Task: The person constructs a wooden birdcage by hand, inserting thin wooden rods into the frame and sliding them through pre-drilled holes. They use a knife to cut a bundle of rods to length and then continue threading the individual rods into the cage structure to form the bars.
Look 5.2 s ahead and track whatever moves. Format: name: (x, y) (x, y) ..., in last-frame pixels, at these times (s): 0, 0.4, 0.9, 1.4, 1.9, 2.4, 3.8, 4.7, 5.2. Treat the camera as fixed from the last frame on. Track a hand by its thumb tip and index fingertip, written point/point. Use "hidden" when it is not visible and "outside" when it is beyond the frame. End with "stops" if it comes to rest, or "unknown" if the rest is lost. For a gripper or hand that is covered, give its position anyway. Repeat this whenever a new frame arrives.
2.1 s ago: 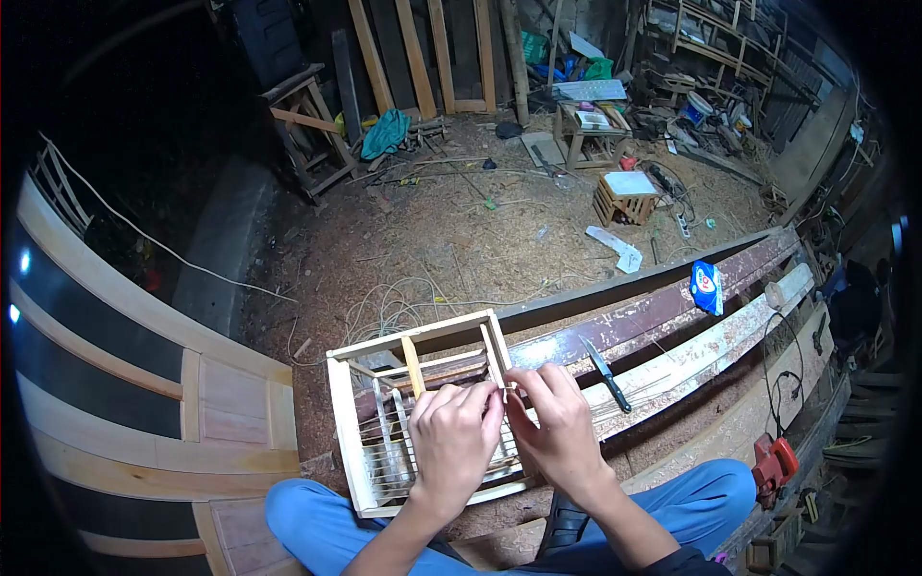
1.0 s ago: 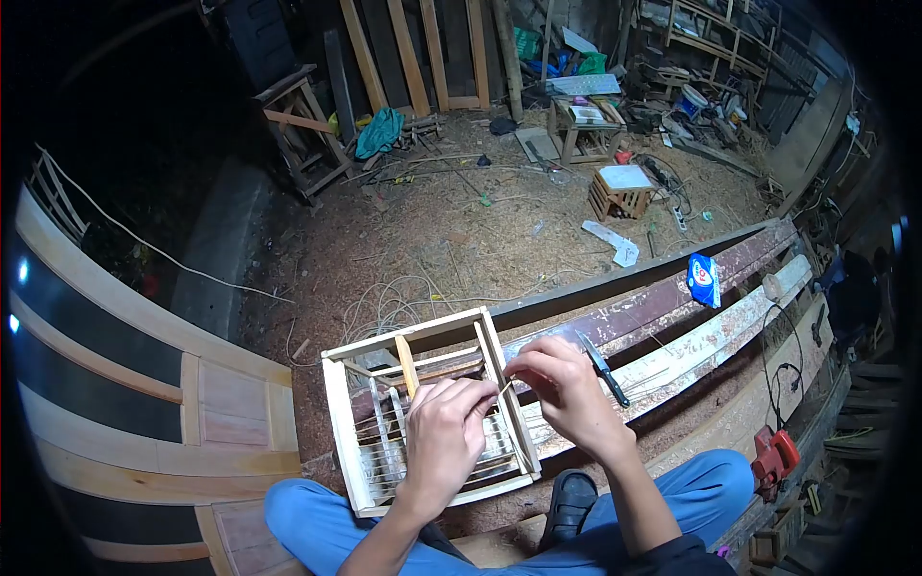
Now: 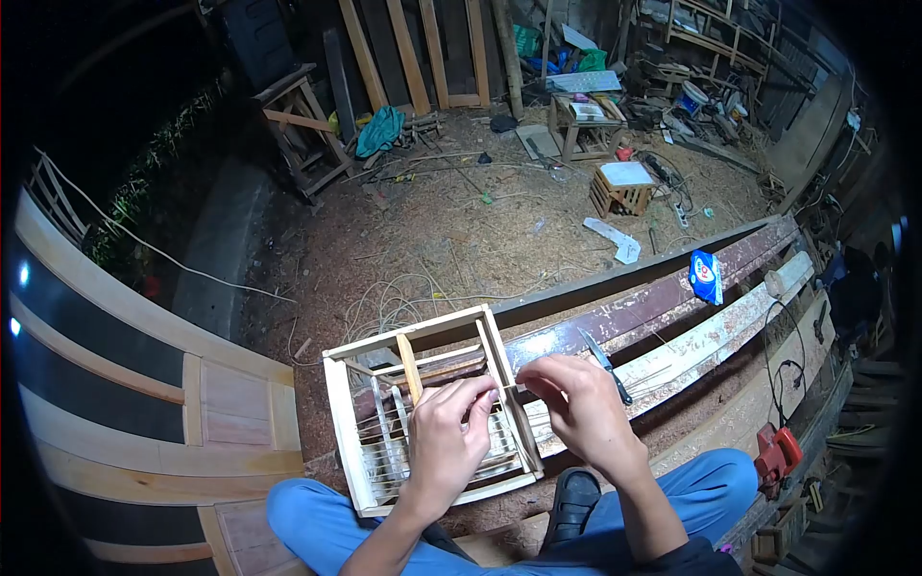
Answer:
single thin wooden rod: (507, 387) (506, 386) (485, 385) (508, 382) (507, 395) (504, 389) (503, 393) (504, 380) (503, 391)
right hand: (542, 387)/(527, 373) (530, 396)/(522, 377) (493, 382)/(491, 370) (519, 346)/(521, 352) (520, 417)/(525, 402) (525, 392)/(517, 384) (516, 401)/(512, 393) (519, 387)/(516, 367) (508, 398)/(517, 370)

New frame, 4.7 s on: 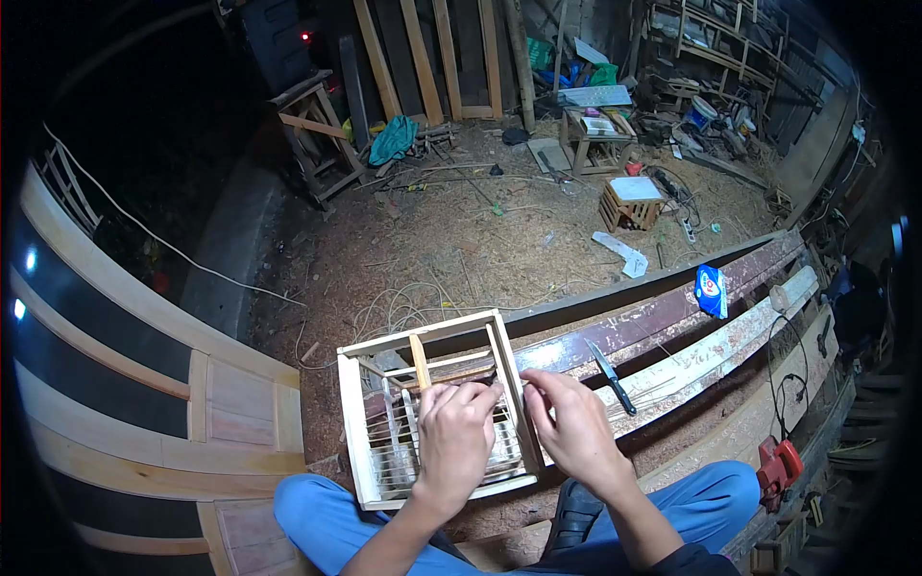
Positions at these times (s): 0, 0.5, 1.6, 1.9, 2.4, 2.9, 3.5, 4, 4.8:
wooden birdcage frame: (436, 409) (438, 412) (419, 419) stops
single thin wooden rod: (514, 383) (513, 394) (497, 405) stops
left hand: (488, 401)/(499, 384) (487, 405)/(498, 392) (478, 400)/(483, 383) (482, 403)/(485, 387) (486, 410)/(491, 393) (482, 408)/(491, 391) (483, 404)/(489, 393) (488, 400)/(493, 393) (482, 400)/(482, 393)
right hand: (529, 389)/(526, 371) (518, 400)/(527, 374) (503, 396)/(508, 373) stops

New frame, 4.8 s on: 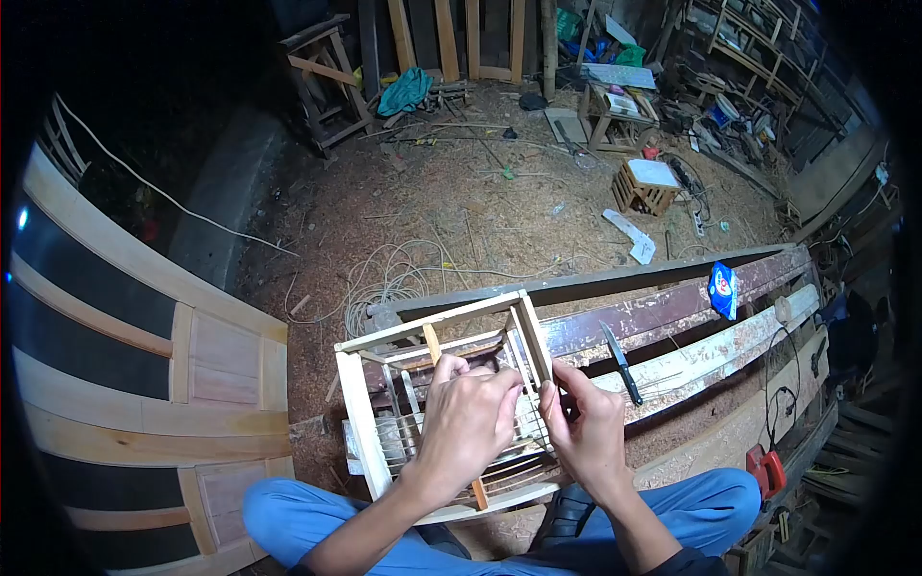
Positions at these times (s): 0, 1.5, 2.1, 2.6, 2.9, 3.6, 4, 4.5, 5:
single thin wooden rod: (529, 393) (494, 399) (454, 407) stops
left hand: (517, 389)/(516, 380) (462, 395)/(460, 365) (426, 415)/(430, 404) (423, 416)/(426, 407) (425, 419)/(428, 411) (427, 420)/(425, 407) (428, 415)/(429, 405) (428, 415)/(428, 410) (420, 420)/(419, 408)
right hand: (546, 388)/(548, 357) (548, 385)/(559, 349) (497, 395)/(483, 381) (496, 396)/(482, 382) (496, 399)/(480, 390) (492, 398)/(478, 389) (495, 398)/(483, 390) (495, 395)/(481, 392) (515, 395)/(503, 366)

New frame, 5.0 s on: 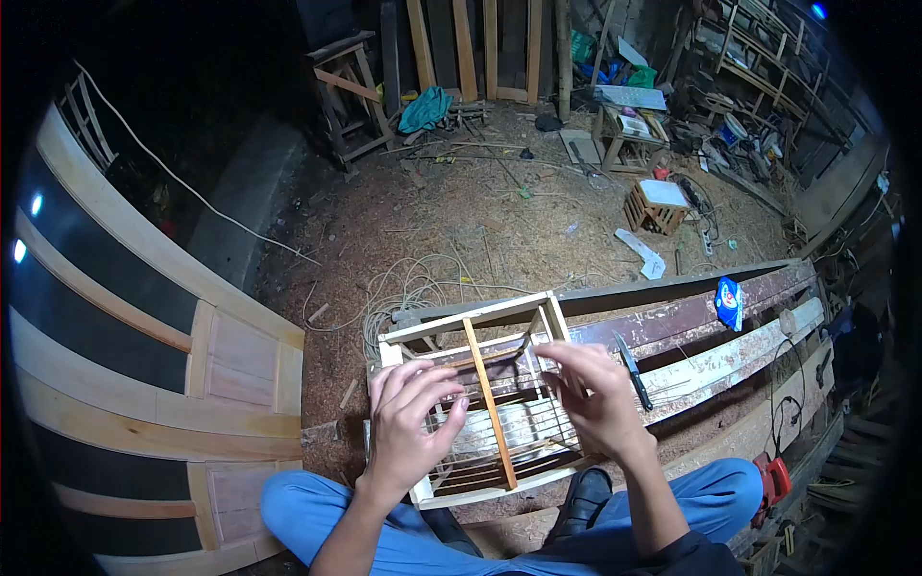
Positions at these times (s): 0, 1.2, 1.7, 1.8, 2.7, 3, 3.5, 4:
wooden birdcage frame: (484, 399) (477, 368) (490, 324) (492, 327) (475, 320) (478, 323) (478, 340) (466, 338)
left hand: (459, 402)/(459, 390) (425, 395)/(398, 353) (437, 390)/(417, 359) (443, 390)/(425, 359) (423, 386)/(391, 360) (425, 387)/(398, 367) (402, 377)/(401, 375) (408, 383)/(395, 370)
right hand: (545, 378)/(536, 349) (587, 350)/(593, 300) (598, 349)/(590, 340) (601, 350)/(593, 340) (568, 386)/(583, 378) (560, 389)/(577, 378) (553, 384)/(568, 373) (568, 356)/(574, 351)

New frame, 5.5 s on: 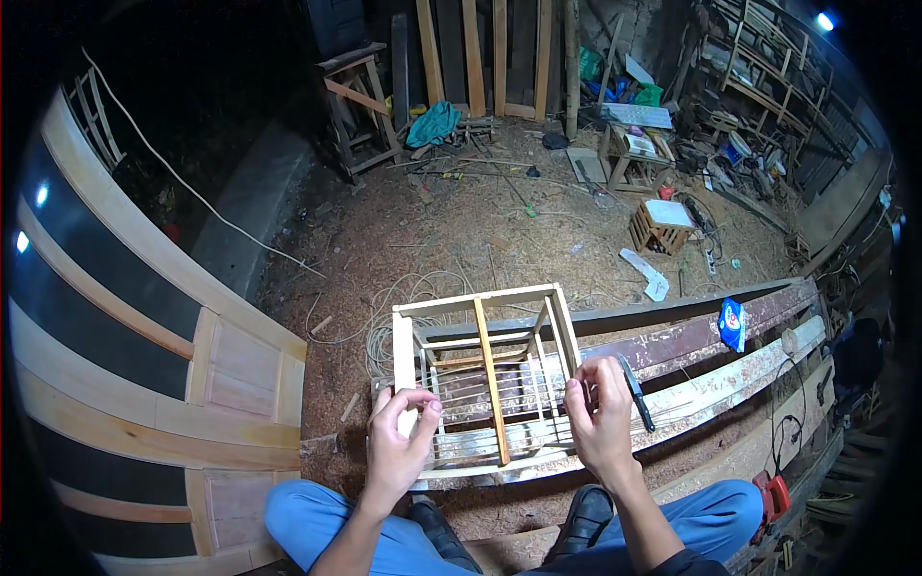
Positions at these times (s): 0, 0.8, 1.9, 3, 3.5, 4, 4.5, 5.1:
wooden birdcage frame: (487, 379) (490, 381) (492, 384) (489, 385) (489, 384) (490, 383) (475, 387) (467, 397)
left hand: (436, 404)/(432, 401) (440, 408)/(437, 400) (440, 408)/(436, 404) (446, 408)/(444, 403) (448, 407)/(447, 403) (446, 407)/(446, 399) (414, 408)/(412, 393) (413, 413)/(401, 389)
right hand: (573, 379)/(580, 378) (577, 382)/(583, 382) (579, 385)/(585, 380) (588, 380)/(591, 378) (591, 380)/(591, 380) (589, 375)/(591, 375) (568, 381)/(571, 384) (553, 391)/(561, 387)

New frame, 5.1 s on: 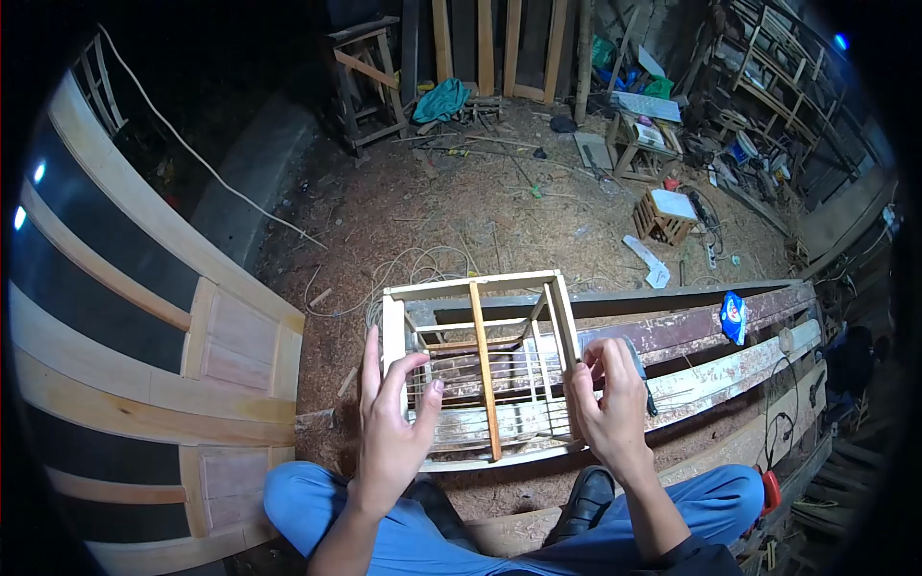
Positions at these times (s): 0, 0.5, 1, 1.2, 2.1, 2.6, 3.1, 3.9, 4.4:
wooden birdcage frame: (481, 370) (464, 380) stops
black-handled knife: (645, 389) (651, 372) (655, 359) (644, 366) (652, 369) (645, 372) (647, 371) (650, 353) (630, 364)
bundle of thin wooden rods: (673, 396) (673, 396) (673, 396) (673, 396) (725, 363) (723, 358) (709, 351) (684, 319) (671, 316)
left hand: (438, 383)/(425, 358) (605, 394)/(604, 368) (639, 404)/(637, 390) (619, 421)/(615, 396) (628, 421)/(632, 403) (625, 413)/(627, 401) (612, 408)/(615, 394) (596, 385)/(592, 368) (593, 383)/(586, 366)
right hand: (580, 363)/(588, 360) (682, 336)/(682, 335) (665, 361)/(665, 348) (648, 390)/(649, 374) (669, 402)/(673, 380) (667, 402)/(671, 381) (667, 401)/(670, 383) (664, 389)/(667, 372) (641, 403)/(645, 380)

